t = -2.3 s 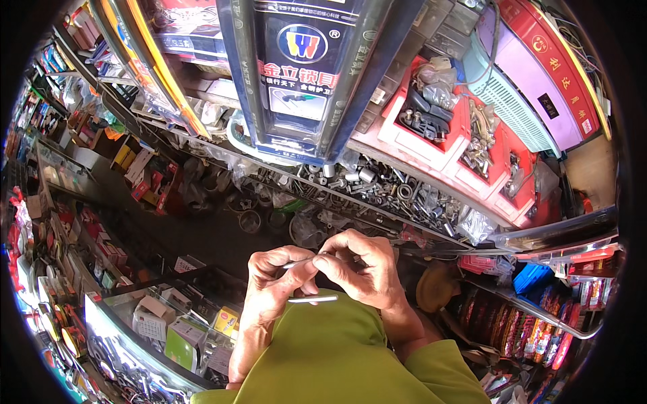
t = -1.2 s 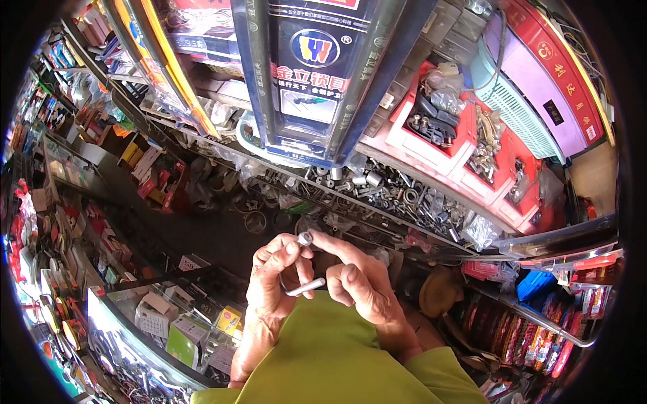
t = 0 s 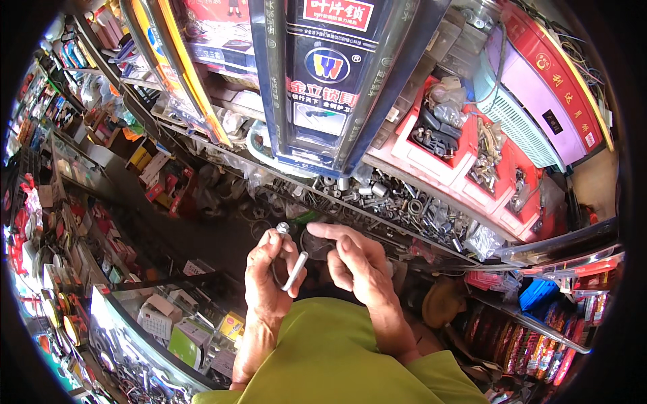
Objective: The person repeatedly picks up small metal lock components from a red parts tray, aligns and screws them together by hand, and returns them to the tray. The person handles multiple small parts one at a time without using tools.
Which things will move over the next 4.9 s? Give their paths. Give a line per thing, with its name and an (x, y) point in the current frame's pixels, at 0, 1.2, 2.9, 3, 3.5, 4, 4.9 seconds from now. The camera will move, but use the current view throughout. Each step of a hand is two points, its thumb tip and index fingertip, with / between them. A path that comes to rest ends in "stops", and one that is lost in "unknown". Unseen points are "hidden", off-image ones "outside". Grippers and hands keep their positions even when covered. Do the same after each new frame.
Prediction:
silver U-bolt: (286, 268) (282, 263) (278, 252) (279, 252) (289, 258) (294, 261) (295, 261)
small silver nut: (283, 229) (276, 230) (257, 227) (258, 227) (270, 233) (277, 236) (279, 239)
small silver nut: hidden hidden hidden (339, 229) (337, 221) (336, 228) (322, 239)
left hand: (270, 235)/(285, 248) (263, 237)/(276, 245) (297, 250)/(288, 239) (298, 250)/(289, 239) (312, 256)/(306, 247) (316, 257)/(312, 247) (319, 261)/(316, 245)
right hand: (345, 233)/(312, 229) (344, 237)/(302, 244) (335, 227)/(330, 213) (336, 229)/(331, 217) (340, 218)/(323, 218) (347, 226)/(327, 219) (322, 247)/(316, 229)

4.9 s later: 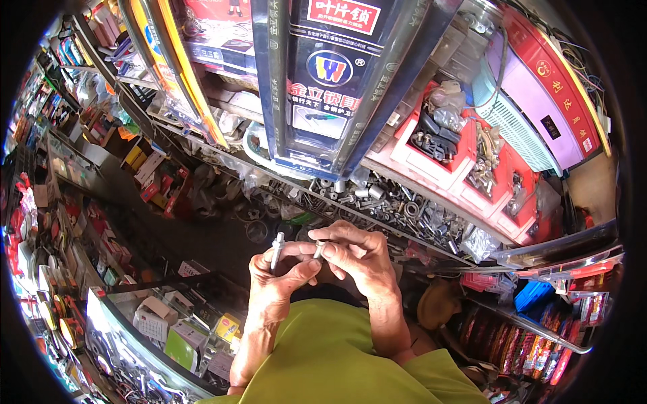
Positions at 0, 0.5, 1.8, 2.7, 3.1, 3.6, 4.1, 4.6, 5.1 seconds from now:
small silver nut: (278, 243) (283, 252) (282, 246) (294, 255) (300, 258) (283, 245) (285, 247) (281, 253) (268, 249)
small silver nut: (321, 243) (327, 247) (332, 245) (332, 256) (330, 253) (327, 250) (327, 250) (325, 253) (313, 244)
left hand: (318, 265)/(315, 249) (324, 267)/(321, 253) (324, 272)/(318, 256) (334, 275)/(330, 261) (336, 277)/(330, 265) (323, 271)/(319, 260) (328, 268)/(322, 260) (326, 271)/(320, 260) (311, 262)/(305, 251)
right hand: (321, 251)/(315, 234) (325, 253)/(323, 244) (338, 249)/(327, 235) (329, 257)/(339, 252) (325, 248)/(349, 263) (332, 255)/(321, 241) (328, 255)/(324, 241) (329, 266)/(320, 240) (321, 276)/(315, 235)

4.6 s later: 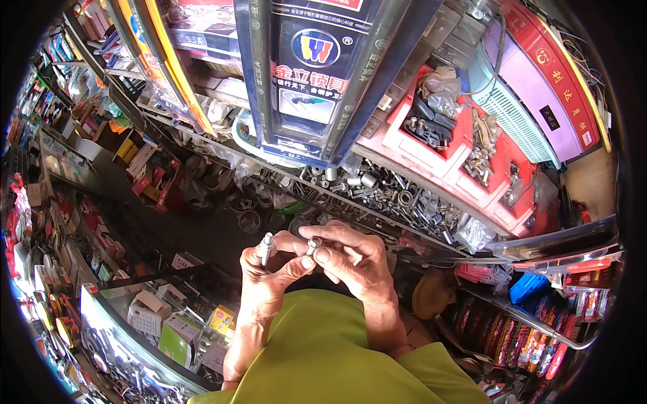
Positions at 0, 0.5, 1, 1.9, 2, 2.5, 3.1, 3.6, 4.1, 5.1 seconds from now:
silver U-bolt: (286, 261) (277, 256) (271, 253) (276, 254) (270, 249) (266, 244) (265, 243) (269, 245) (272, 245) (276, 245)
small silver nut: (268, 243) (255, 239) (247, 237) (253, 242) (245, 236) (242, 232) (242, 232) (245, 233) (249, 236) (256, 237)
small silver nut: (314, 243) (301, 234) (289, 227) (291, 227) (283, 221) (279, 219) (280, 220) (284, 222) (286, 227) (287, 217)
left hand: (315, 261)/(309, 250) (299, 252)/(293, 241) (292, 244)/(289, 237) (297, 241)/(293, 234) (291, 237)/(288, 231) (288, 235)/(286, 231) (285, 237)/(283, 234) (288, 238)/(287, 235) (293, 239)/(291, 238) (282, 231)/(291, 227)
right hand: (318, 256)/(308, 230) (310, 268)/(303, 224) (306, 289)/(298, 234) (300, 283)/(297, 234) (309, 295)/(295, 271) (303, 289)/(290, 250) (298, 256)/(295, 213) (298, 260)/(294, 219) (303, 279)/(296, 231) (308, 306)/(289, 274)

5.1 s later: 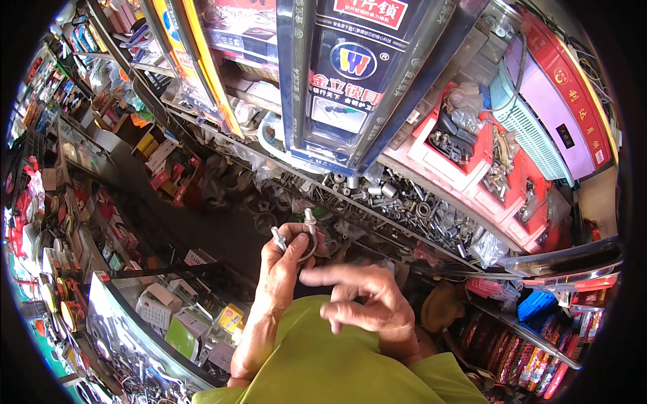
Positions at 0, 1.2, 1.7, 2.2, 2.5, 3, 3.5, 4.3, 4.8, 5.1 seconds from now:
silver U-bolt: (298, 247) (297, 244) (299, 249) (297, 245) (309, 252) (324, 259) (317, 260) (305, 251) (322, 252) (307, 250)
small silver nut: (278, 238) (278, 234) (278, 239) (278, 234) (293, 243) (312, 248) (307, 242) (298, 233) hidden hidden
small silver nut: (310, 221) (312, 227) (316, 231) (308, 225) (322, 237) (343, 248) (332, 248) (323, 244) hidden hidden
left hand: (305, 235)/(314, 231) (316, 240)/(321, 237) (321, 249)/(324, 246) (313, 245)/(313, 234) (324, 250)/(324, 242) (344, 255)/(344, 248) (335, 250)/(327, 249) (325, 242)/(315, 242) (334, 258)/(332, 264) (327, 257)/(321, 257)
right hand: (327, 308)/(310, 277) (332, 257)/(326, 244) (357, 221)/(351, 219) (456, 224)/(457, 218) (542, 193)/(537, 192) (528, 181)/(523, 182) (529, 182)/(526, 182) (530, 189)/(528, 189) (525, 213)/(526, 203) (530, 208)/(531, 203)

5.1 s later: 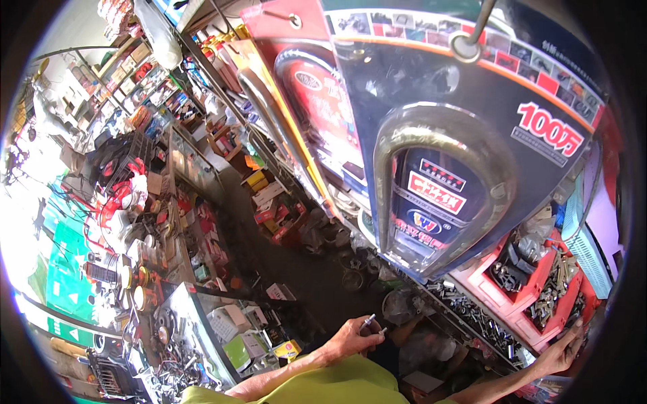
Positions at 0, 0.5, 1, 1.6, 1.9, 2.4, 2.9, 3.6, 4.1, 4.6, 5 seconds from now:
silver U-bolt: (372, 327) (401, 361) (390, 356) (383, 356) (381, 350) (378, 355) (377, 358) (379, 365) (395, 372) (403, 371) (397, 373)
small silver nut: hidden hidden (386, 345) (379, 343) (377, 337) (372, 340) (371, 343) (370, 346) (397, 352) (409, 348) (400, 345)
left hand: (385, 338)/(381, 336) (413, 363)/(414, 366) (411, 357)/(404, 350) (404, 356)/(395, 347) (392, 340)/(393, 339) (391, 349)/(395, 345) (396, 357)/(397, 349) (397, 370)/(392, 342) (408, 379)/(416, 350) (407, 373)/(410, 343) (400, 359)/(404, 360)
right hand: (578, 328)/(582, 322) (572, 326)/(574, 319) (573, 312)/(569, 313) (570, 318)/(569, 319) (572, 313)/(575, 312) (531, 298)/(537, 286) (551, 289)/(557, 283) (427, 342)/(429, 326) (399, 357)/(410, 337) (413, 351)/(421, 333) (416, 350)/(423, 334)

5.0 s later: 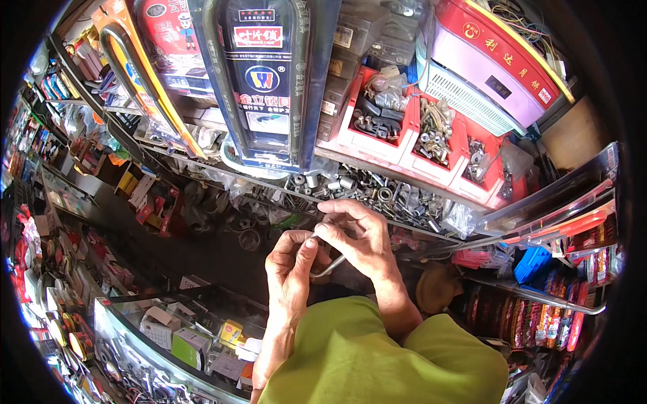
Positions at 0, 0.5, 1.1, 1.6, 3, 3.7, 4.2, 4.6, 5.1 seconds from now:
silver U-bolt: (320, 258) (292, 251) (285, 251) (265, 246) (250, 245) (247, 242) (254, 244) stops
small silver nut: (304, 227) (286, 225) (280, 222) (257, 221) (236, 219) (230, 221) (235, 223) stops
small silver nut: hidden (316, 251) (312, 249) (282, 242) (268, 228) (266, 223) (274, 227) stops
left hand: (312, 239)/(319, 243) (276, 233)/(284, 236) (270, 232)/(279, 232) (249, 230)/(263, 234) (230, 232)/(241, 232) (227, 233)/(237, 233) (232, 236)/(243, 235) stops
right hand: (324, 226)/(321, 209) (361, 210)/(320, 213) (332, 225)/(309, 210) (309, 237)/(299, 226) (302, 281)/(290, 220) (309, 259)/(304, 202) (305, 258)/(302, 204) (311, 252)/(308, 200) (302, 265)/(301, 208)

